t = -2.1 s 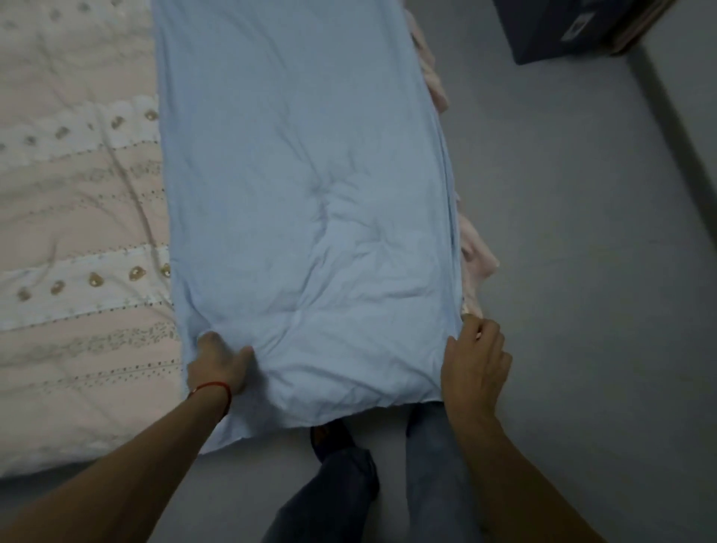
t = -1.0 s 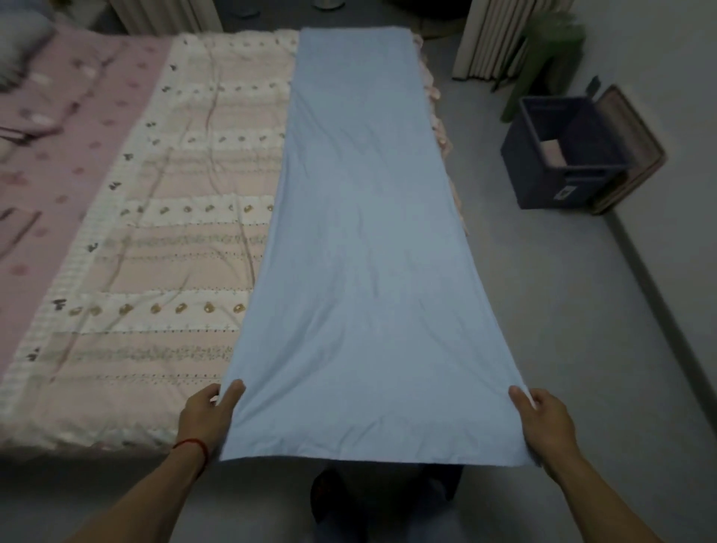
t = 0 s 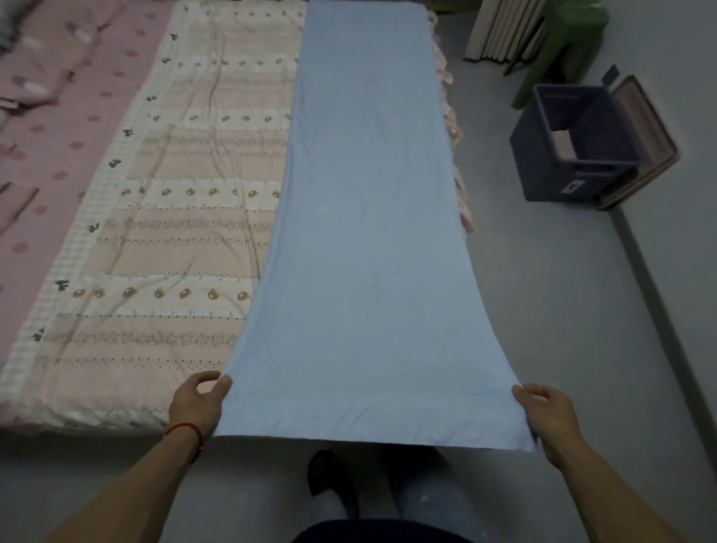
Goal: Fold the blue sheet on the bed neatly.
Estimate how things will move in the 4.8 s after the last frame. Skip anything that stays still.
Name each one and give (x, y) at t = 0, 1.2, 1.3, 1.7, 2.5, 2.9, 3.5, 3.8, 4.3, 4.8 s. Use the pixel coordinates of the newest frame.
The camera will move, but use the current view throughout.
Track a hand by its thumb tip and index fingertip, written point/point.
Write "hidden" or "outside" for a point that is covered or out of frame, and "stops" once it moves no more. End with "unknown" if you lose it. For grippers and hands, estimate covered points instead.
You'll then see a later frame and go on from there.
light blue sheet: (370, 230) (375, 231) (375, 229) (373, 227) (371, 213) (374, 214) (373, 219) (373, 223) (373, 229) (374, 218)
left hand: (228, 378)/(222, 383) (273, 294)/(275, 283) (271, 295)/(275, 285) (271, 262)/(269, 272) (267, 308)/(261, 328) (265, 311)/(261, 327) (273, 239)/(273, 250) (272, 250)/(274, 258) (271, 251)/(270, 256) (265, 319)/(257, 298)
right hand: (513, 391)/(519, 395) (451, 274)/(456, 278) (450, 271)/(457, 278) (451, 253)/(455, 265) (464, 308)/(471, 322) (467, 312)/(473, 328) (460, 272)/(464, 282) (451, 261)/(458, 272) (453, 254)/(464, 260) (461, 315)/(477, 315)

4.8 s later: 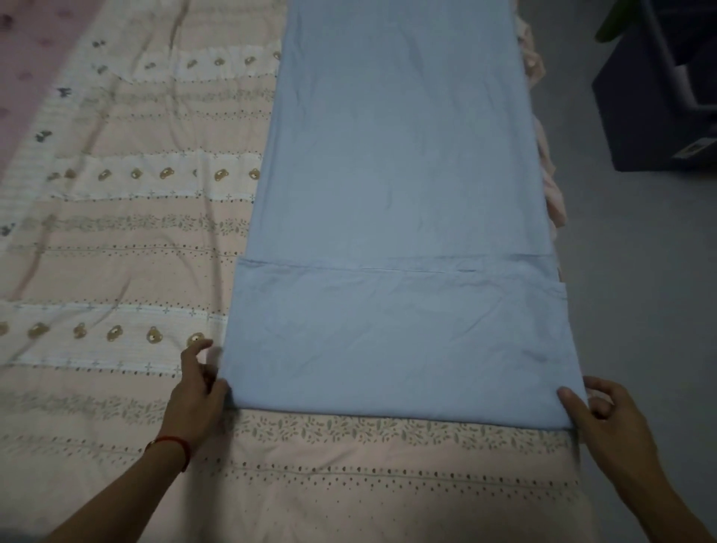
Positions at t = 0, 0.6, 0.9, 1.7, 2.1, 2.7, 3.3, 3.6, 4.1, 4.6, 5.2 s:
light blue sheet: (403, 213) (399, 169) (404, 93) (406, 111) (404, 121) (402, 129) (419, 119) (428, 87) (388, 90) (389, 104) (413, 91)
left hand: (227, 379)/(214, 346) (187, 353)/(200, 342) (186, 177)/(199, 183) (255, 192)/(253, 219) (269, 153)/(264, 181) (297, 153)/(281, 140) (295, 157)/(268, 141) (355, 134)/(320, 144) (356, 148)/(317, 147) (356, 151)/(318, 153) (410, 244)/(410, 267)
right hand: (556, 387)/(584, 384) (608, 372)/(597, 358) (616, 169)/(609, 195) (544, 199)/(546, 214) (528, 151)/(530, 176) (475, 157)/(491, 134) (474, 169)/(490, 142) (477, 142)/(487, 106) (437, 144)/(429, 113) (434, 149)/(427, 125) (452, 139)/(415, 120)

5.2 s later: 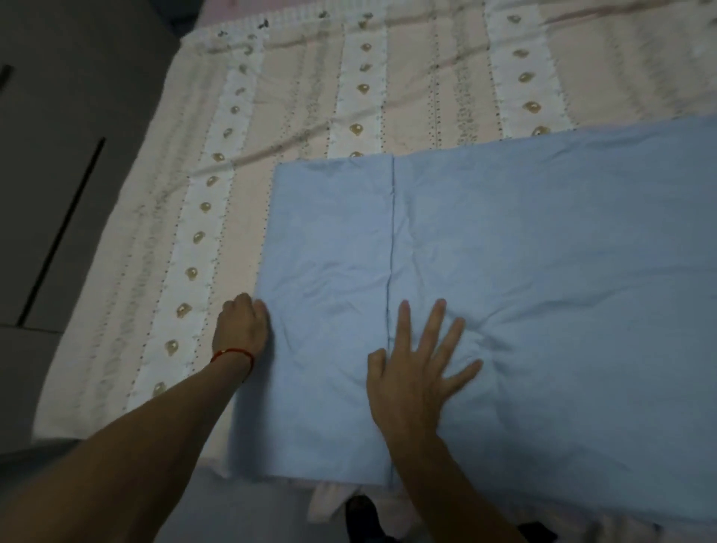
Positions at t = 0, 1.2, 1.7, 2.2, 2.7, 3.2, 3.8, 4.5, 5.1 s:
light blue sheet: (493, 313) outside (710, 335) (693, 324) (620, 307) (621, 295) outside outside outside
left hand: (256, 301)/(249, 307) (570, 315)/(543, 273) (504, 328)/(496, 279) (482, 331)/(472, 285) (461, 261)/(444, 228) (462, 263)/(443, 229) (463, 276)/(434, 244) outside (690, 288)/(647, 250)
right hand: (379, 354)/(408, 306) (619, 356)/(593, 358) (584, 434)/(574, 420) (543, 354)/(551, 306) (530, 324)/(545, 279) (526, 326)/(541, 279) (572, 310)/(562, 272) outside outside

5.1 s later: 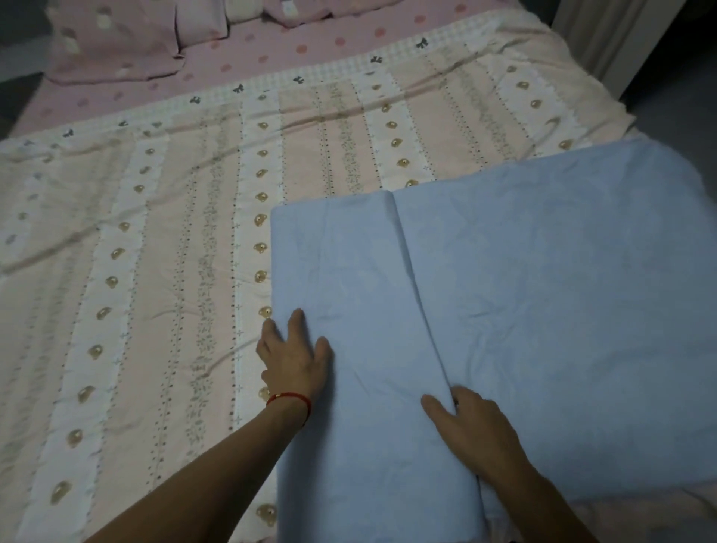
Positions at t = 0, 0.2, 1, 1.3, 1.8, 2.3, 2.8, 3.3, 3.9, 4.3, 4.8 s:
light blue sheet: (493, 341) (487, 337) (444, 296) (467, 324) (499, 331) (679, 315) (632, 324) (614, 291) (609, 302) (605, 312) outside
left hand: (322, 338)/(298, 311) (324, 315)/(309, 283) (331, 246)/(313, 220) (320, 294)/(307, 270) (310, 324)/(302, 304) (592, 241)/(539, 182) (535, 333)/(524, 293) (480, 239)/(476, 213) (422, 248)/(463, 218) (433, 244)/(467, 224) (507, 166)/(517, 159)
right hand: (424, 396)/(438, 404) (388, 341)/(398, 298) (364, 245)/(376, 215) (375, 306)/(387, 274) (442, 394)/(448, 355) (617, 345)/(572, 359) (655, 422)/(642, 394) (618, 319)/(638, 311) (544, 343)/(546, 307) (455, 397)/(452, 373) outside

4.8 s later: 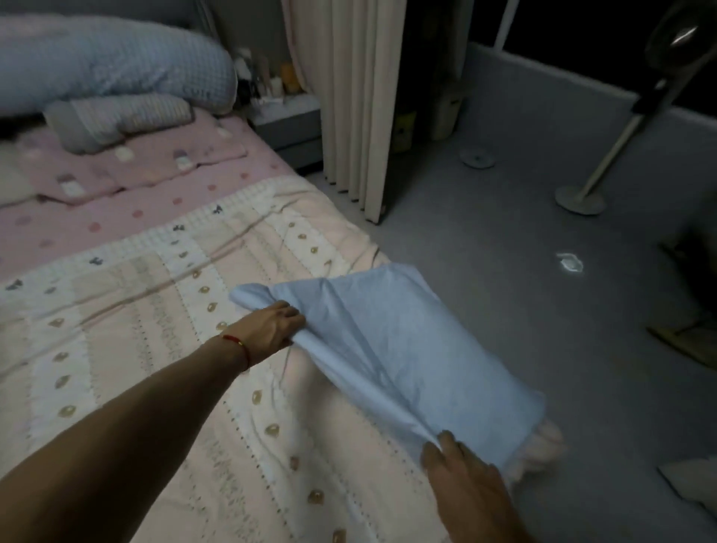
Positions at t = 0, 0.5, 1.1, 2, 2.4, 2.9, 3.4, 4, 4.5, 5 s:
light blue sheet: (409, 358) (562, 133) outside outside (190, 434) (232, 537) outside (231, 461) (242, 450) (247, 453)
left hand: (286, 340)/(290, 336) outside unknown
right hand: (446, 471)/(437, 475) outside outside (189, 79)/(183, 68) (334, 414)/(326, 398) outside outside (314, 350)/(307, 347) (317, 353)/(334, 345) (284, 337)/(283, 323)

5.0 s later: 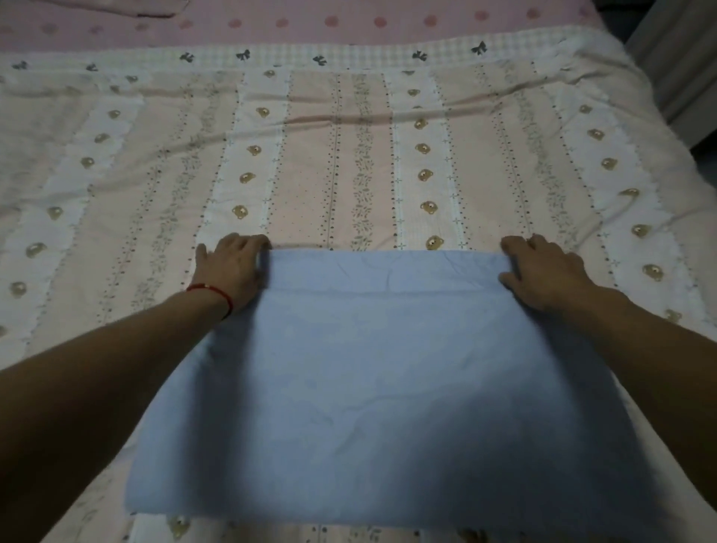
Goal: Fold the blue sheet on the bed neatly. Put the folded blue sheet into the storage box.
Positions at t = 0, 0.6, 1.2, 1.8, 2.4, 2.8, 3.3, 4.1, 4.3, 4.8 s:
light blue sheet: (387, 386) (387, 403) (387, 407) (391, 405) (410, 401) (352, 431) (262, 410) (266, 406) (269, 461) hidden
left hand: (254, 270)/(260, 242) (215, 322)/(219, 304) (362, 303)/(344, 274) (360, 344)/(354, 296) (402, 358)/(401, 315) (321, 372)/(340, 348) (215, 340)/(222, 345) (201, 339)/(203, 351) (172, 354)/(189, 347) unknown
right hand: (502, 273)/(508, 252) (556, 351)/(545, 313) (415, 296)/(431, 265) (555, 321)/(598, 326) (599, 302)/(595, 331) (376, 218)/(385, 250) (241, 340)/(245, 325) (335, 395)/(361, 386) (363, 440)/(386, 419) unknown

